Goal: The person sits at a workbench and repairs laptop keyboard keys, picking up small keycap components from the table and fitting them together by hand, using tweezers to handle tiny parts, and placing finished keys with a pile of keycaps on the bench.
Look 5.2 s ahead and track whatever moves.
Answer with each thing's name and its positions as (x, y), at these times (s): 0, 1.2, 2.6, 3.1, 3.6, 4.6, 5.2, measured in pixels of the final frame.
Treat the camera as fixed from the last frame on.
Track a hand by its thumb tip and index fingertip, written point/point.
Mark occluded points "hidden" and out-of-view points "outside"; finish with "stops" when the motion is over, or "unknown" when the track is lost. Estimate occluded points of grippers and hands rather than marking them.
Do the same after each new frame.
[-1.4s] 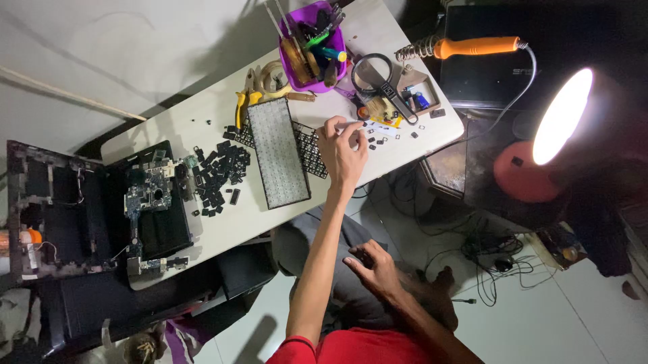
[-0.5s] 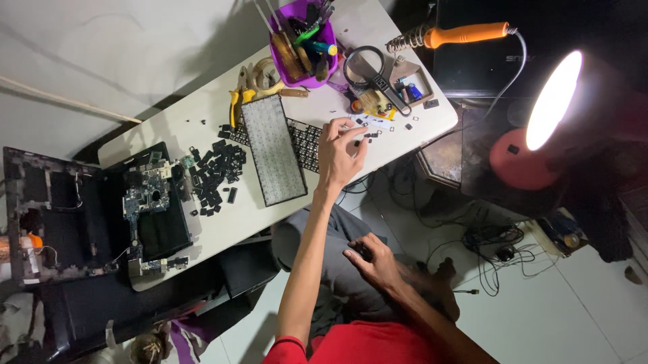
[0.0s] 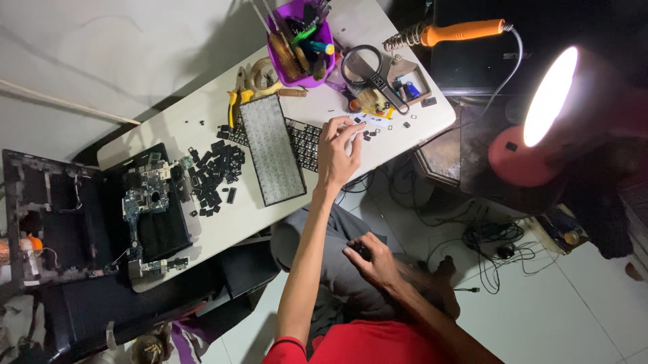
left hand: (361, 136)/(365, 127) (345, 128)/(352, 123) (360, 133)/(363, 132) (361, 128)/(362, 121) (353, 136)/(357, 122) (353, 131)/(357, 125) (369, 132)/(369, 120)
right hand: (345, 251)/(350, 244) (350, 244)/(358, 251) (372, 212)/(375, 214) (378, 122)/(380, 117) (368, 131)/(364, 123) (357, 128)/(354, 120) (399, 127)/(386, 136)

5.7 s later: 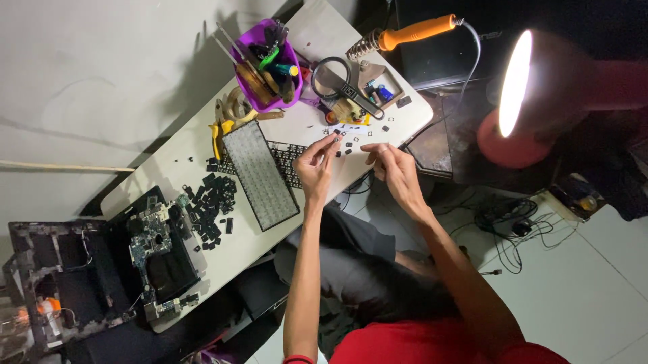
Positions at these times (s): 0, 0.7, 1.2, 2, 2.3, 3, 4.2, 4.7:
thin metal tool with orange grip: hidden (396, 171) (389, 155) (387, 154) (389, 155) (392, 153) (388, 148) (388, 147)
small black keycap: (337, 133) (343, 143) (351, 146) stops
left hand: (340, 145)/(337, 135) (340, 148)/(338, 139) (353, 153)/(351, 144) stops
right hand: (381, 146)/(364, 149) (416, 143)/(388, 163) (384, 156)/(384, 149) (381, 154)/(383, 147) (391, 150)/(388, 142) (385, 158)/(389, 135) (385, 148)/(383, 140) (383, 148)/(383, 141)

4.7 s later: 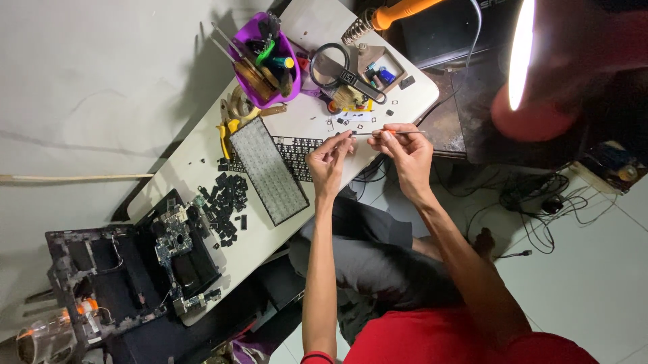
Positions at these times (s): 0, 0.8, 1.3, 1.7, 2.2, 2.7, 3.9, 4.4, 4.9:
thin metal tool with orange grip: (391, 132) (385, 132) (386, 133) (385, 133) (384, 132) (385, 132) (379, 149) (380, 146) (406, 147)
left hand: (350, 141)/(351, 131) (343, 138)/(351, 133) (344, 139)/(353, 137) (343, 140)/(353, 137) (344, 140)/(353, 136) (346, 141)/(352, 135) (350, 142)/(355, 144) (356, 145)/(359, 143) (362, 142)/(362, 136)
right hand: (386, 134)/(385, 126) (383, 132)/(382, 126) (384, 128)/(382, 129) (383, 128)/(382, 129) (384, 127)/(383, 127) (384, 128)/(383, 128) (363, 138)/(363, 138) (370, 144)/(371, 144) (392, 135)/(383, 132)

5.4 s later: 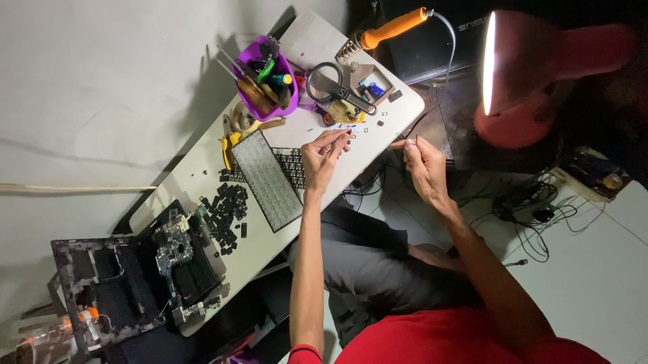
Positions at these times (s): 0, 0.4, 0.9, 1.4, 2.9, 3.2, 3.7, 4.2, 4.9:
thin metal tool with orange grip: (412, 152) (409, 150) (405, 177) (402, 200) (429, 212) (429, 213) (430, 210) (410, 165) (389, 147)
small black keycap: (349, 132) (354, 132) (332, 168) (244, 220) hidden hidden hidden hidden hidden
small black keycap: hidden hidden (334, 151) (334, 151) (334, 151) (338, 146) (346, 137) (364, 138) (369, 138)
left hand: (348, 137)/(349, 130) (350, 136)/(353, 130) (332, 172)/(329, 167) (247, 223)/(243, 220) (331, 149)/(329, 140) (334, 149)/(337, 142) (344, 139)/(342, 137) (361, 144)/(360, 145) (366, 142)/(366, 134)
right hand: (409, 143)/(392, 148) (406, 147)/(393, 150) (398, 164)/(387, 163) (395, 197)/(386, 199) (420, 204)/(414, 203) (417, 204)/(413, 203) (417, 203)/(411, 203) (391, 166)/(388, 161) (372, 136)/(372, 143)

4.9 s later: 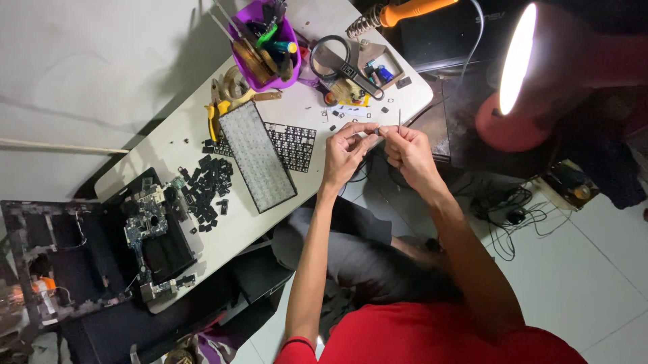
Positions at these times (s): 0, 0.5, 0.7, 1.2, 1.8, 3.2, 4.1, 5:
thin metal tool with orange grip: (399, 144) (398, 147) (399, 147) (406, 134) (387, 141) (400, 139) (389, 140) (383, 144)
small black keycap: (378, 131) (375, 133) (370, 132) (365, 131) (335, 128) (355, 132) stops
left hand: (376, 135)/(376, 127) (372, 135)/(375, 128) (367, 137)/(370, 130) (363, 137)/(365, 128) (333, 134)/(333, 123) (355, 138)/(356, 130) stops
right hand: (382, 130)/(381, 136) (382, 131)/(378, 137) (388, 128)/(375, 131) (421, 116)/(389, 119) (375, 139)/(369, 130) (419, 118)/(386, 125) (397, 134)/(384, 131) (392, 139)/(378, 136)

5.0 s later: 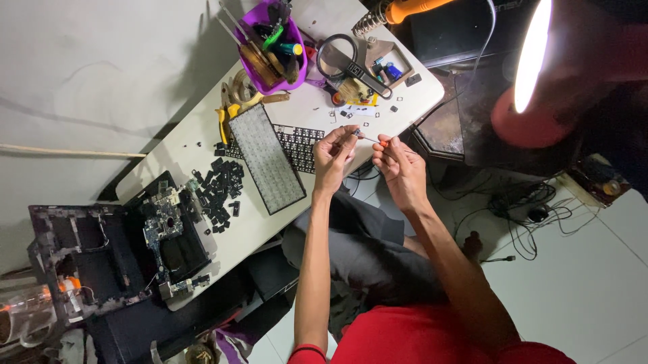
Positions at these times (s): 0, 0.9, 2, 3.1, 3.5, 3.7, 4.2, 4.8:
thin metal tool with orange grip: (386, 144) (388, 144) (389, 140) (375, 137) (374, 132) (373, 131) (384, 127) (387, 128)
small black keycap: (357, 131) (354, 132) (346, 131) (351, 132) (351, 135) (351, 135) (351, 135) (340, 137)
left hand: (356, 137)/(358, 127) (352, 137)/(354, 129) (346, 134)/(344, 129) (351, 137)/(352, 133) (348, 136)/(348, 134) (349, 137)/(348, 132) (347, 135)/(345, 125) (334, 134)/(330, 123)
right hand: (395, 139)/(381, 135) (393, 138)/(379, 134) (372, 134)/(371, 136) (357, 134)/(360, 134) (359, 132)/(360, 132) (355, 135)/(361, 134) (374, 132)/(375, 126) (375, 133)/(378, 125)

